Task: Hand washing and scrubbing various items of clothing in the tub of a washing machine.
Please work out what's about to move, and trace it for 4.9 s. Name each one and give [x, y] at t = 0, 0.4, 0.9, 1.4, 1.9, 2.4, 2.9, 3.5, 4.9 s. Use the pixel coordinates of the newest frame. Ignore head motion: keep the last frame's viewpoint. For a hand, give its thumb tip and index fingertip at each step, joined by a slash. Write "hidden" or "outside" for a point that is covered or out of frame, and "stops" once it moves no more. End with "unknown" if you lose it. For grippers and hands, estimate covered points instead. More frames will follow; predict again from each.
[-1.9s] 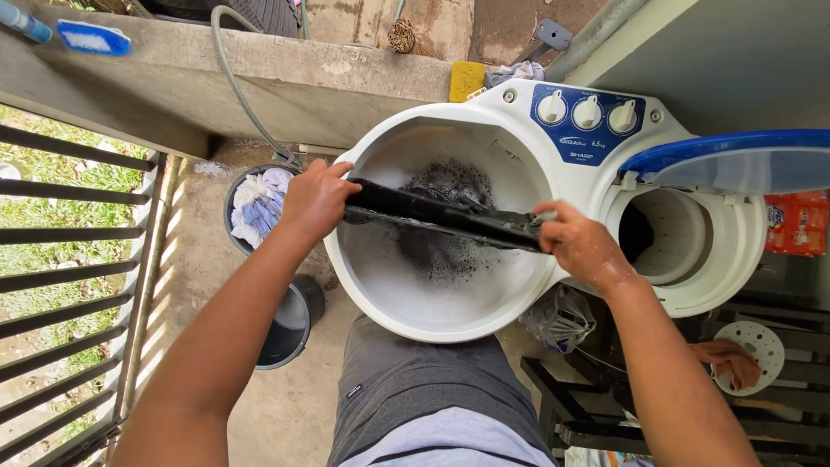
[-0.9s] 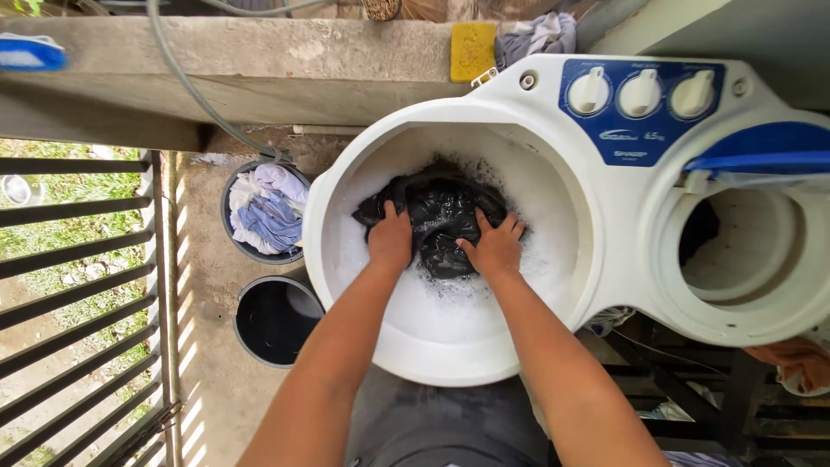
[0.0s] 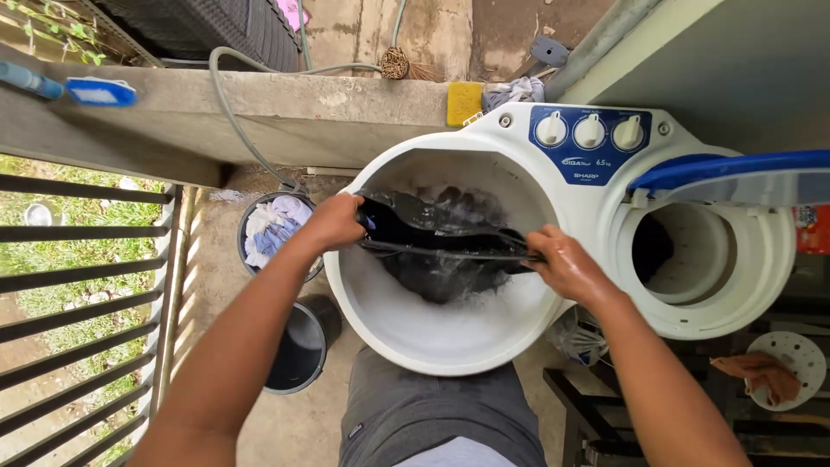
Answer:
dark shorts: [444, 249] [432, 248] [429, 248] [434, 246] [453, 265] [477, 258] [487, 241] [434, 265] [478, 289]
left hand: [356, 232]/[362, 215] [339, 245]/[351, 224] [392, 253]/[392, 244] [376, 259]/[378, 220] [347, 254]/[349, 253] [452, 266]/[418, 249] [493, 282]/[483, 252] [383, 267]/[380, 268] [432, 244]/[448, 231]
right hand: [531, 265]/[532, 252] [536, 269]/[519, 257] [460, 268]/[458, 249] [481, 262]/[499, 258] [569, 273]/[597, 269] [537, 236]/[555, 224] [486, 318]/[529, 222] [451, 267]/[460, 210] [530, 269]/[525, 280]

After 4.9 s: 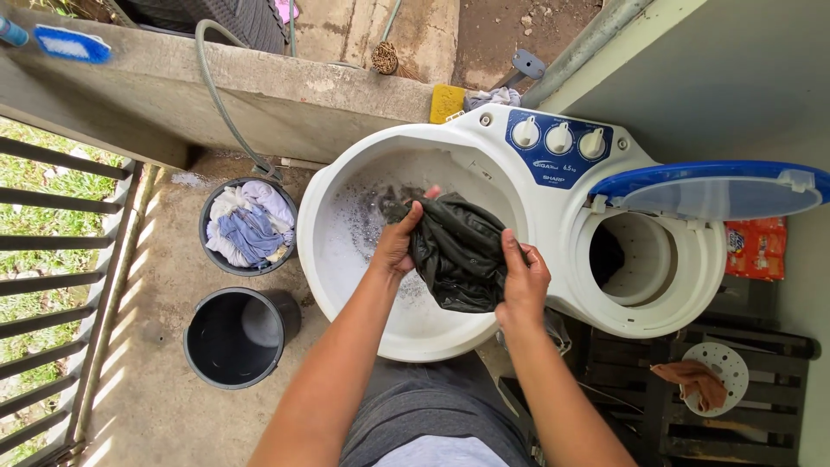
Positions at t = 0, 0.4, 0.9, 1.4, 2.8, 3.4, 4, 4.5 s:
dark shorts: [459, 252] [445, 229] [452, 197] [429, 199] [445, 217] [460, 218] [467, 201] [475, 168]
left hand: [421, 204]/[437, 196] [446, 184]/[457, 192] [462, 221]/[441, 207] [437, 180]/[418, 166] [457, 192]/[450, 178] [442, 206]/[429, 158] [402, 181]/[397, 172] [368, 97]/[383, 71]
right hand: [509, 236]/[504, 247] [437, 258]/[466, 272] [409, 288]/[401, 279] [427, 282]/[417, 257] [422, 230]/[435, 215] [459, 257]/[464, 213] [506, 260]/[514, 189] [485, 210]/[660, 79]

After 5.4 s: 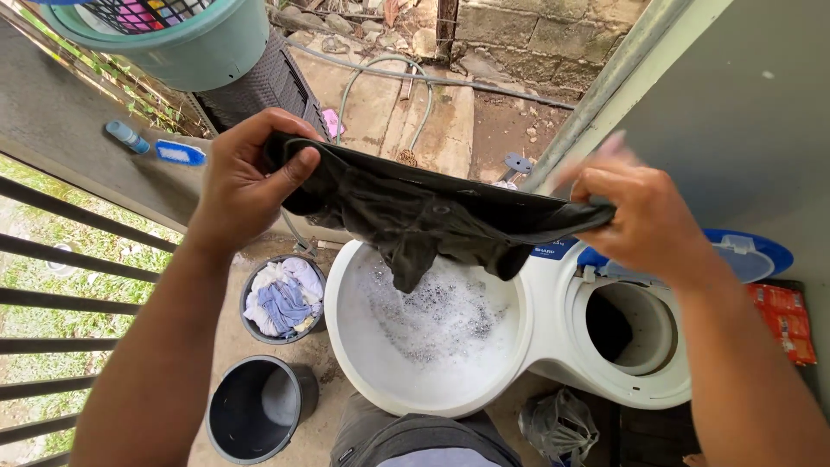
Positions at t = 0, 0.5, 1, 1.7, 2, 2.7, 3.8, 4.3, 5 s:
dark shorts: [428, 214] [425, 230] [458, 244] [480, 221] [475, 231] [395, 306] [656, 348] [585, 334] [575, 333]
left hand: [315, 154]/[309, 141] [305, 138]/[306, 127] [415, 195]/[417, 186] [443, 150]/[375, 80] [386, 290]/[402, 316] [418, 258]/[402, 276] [651, 336]/[645, 334] [574, 315]/[565, 315] [572, 333]/[583, 307]
right hand: [572, 217]/[587, 205] [585, 229]/[611, 228] [525, 219]/[538, 205] [525, 236]/[496, 200] [537, 227]/[480, 204] [477, 333]/[483, 320] [667, 390]/[696, 342] [616, 345]/[628, 322] [587, 340]/[597, 320]

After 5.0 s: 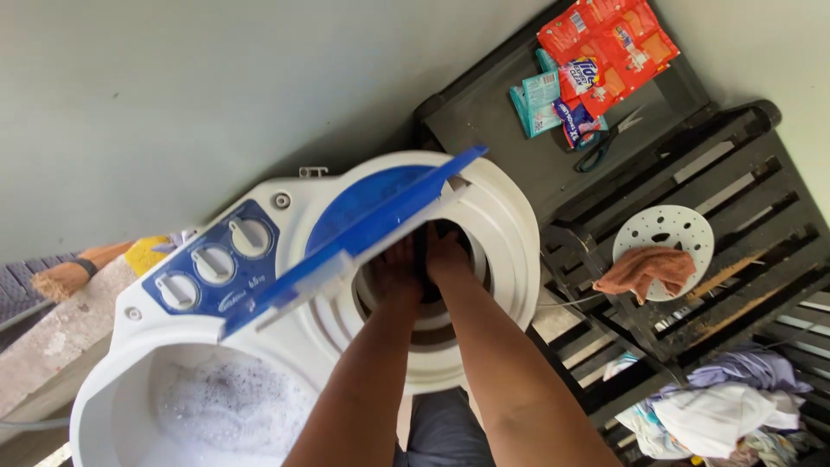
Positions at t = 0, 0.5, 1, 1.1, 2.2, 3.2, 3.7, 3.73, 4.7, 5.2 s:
dark shorts: [423, 257] [415, 249] [413, 275] stops
left hand: [421, 257]/[412, 220] [418, 266]/[406, 225] [283, 416]/[268, 392] [228, 455]/[211, 438] outside outside outside outside outside outside
right hand: [437, 254]/[433, 219] [445, 250]/[438, 232] [293, 388]/[299, 370] [252, 423]/[266, 399] [254, 404]/[254, 395] outside outside/[214, 461] outside/[205, 466] outside outside

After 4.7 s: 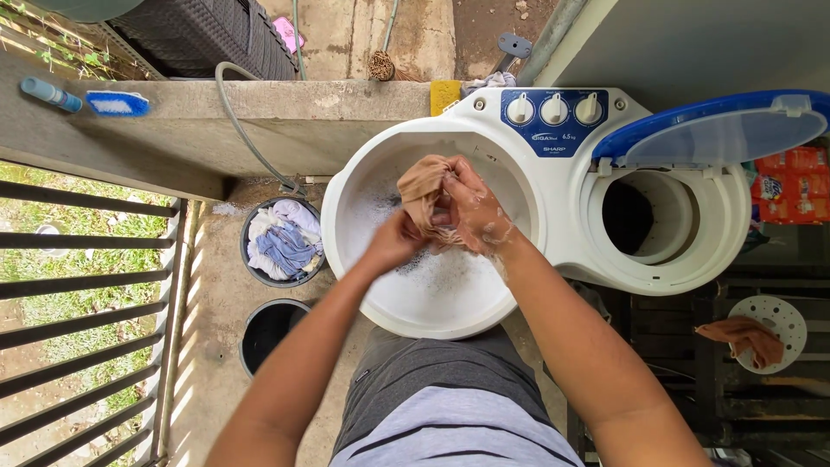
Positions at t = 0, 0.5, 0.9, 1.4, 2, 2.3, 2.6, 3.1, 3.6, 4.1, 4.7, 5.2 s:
tan garment: [428, 192] [430, 218] [431, 219] [444, 228] [448, 238] [440, 246] [448, 242] [447, 234] [438, 229] [444, 237] [432, 244] [451, 211]
left hand: [430, 241]/[411, 220] [419, 212]/[427, 209] [445, 244]/[434, 219] [416, 219]/[419, 223] [411, 220]/[410, 213] [395, 208]/[392, 227] [414, 237]/[404, 219] [405, 223]/[406, 215] [388, 208]/[398, 201] [405, 213]/[421, 218] [452, 237]/[446, 231] [426, 227]/[425, 222]
right hand: [444, 173]/[434, 168] [454, 231]/[457, 224] [452, 234]/[451, 234] [477, 221]/[475, 213] [495, 211]/[485, 208] [481, 252]/[483, 251] [489, 224]/[483, 217] [497, 212]/[484, 211] [475, 227]/[474, 232] [487, 228]/[507, 227] [438, 241]/[436, 246] [462, 192]/[462, 196]

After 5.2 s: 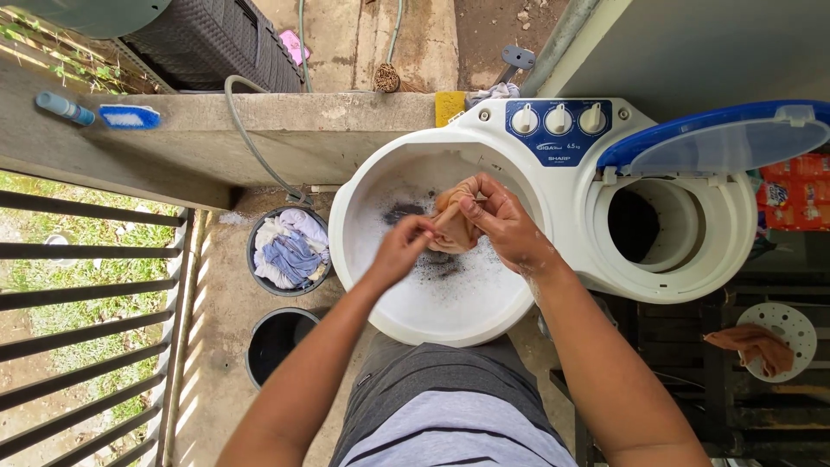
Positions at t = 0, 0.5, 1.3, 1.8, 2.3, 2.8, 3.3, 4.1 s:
tan garment: [454, 218] [473, 202] [473, 209] [414, 228] [435, 226] [442, 218] [440, 226] [409, 231]
left hand: [429, 234]/[428, 230] [462, 247]/[449, 212] [421, 263]/[417, 263] [436, 230]/[437, 222] [403, 219]/[402, 224] [423, 230]/[425, 213] [452, 272]/[456, 247] [397, 254]/[388, 208]
right hand: [465, 198]/[465, 203] [474, 188]/[484, 187] [501, 166]/[516, 165] [437, 255]/[440, 239] [474, 208]/[479, 215] [482, 209]/[490, 213] [433, 231]/[427, 217] [456, 257]/[451, 247]

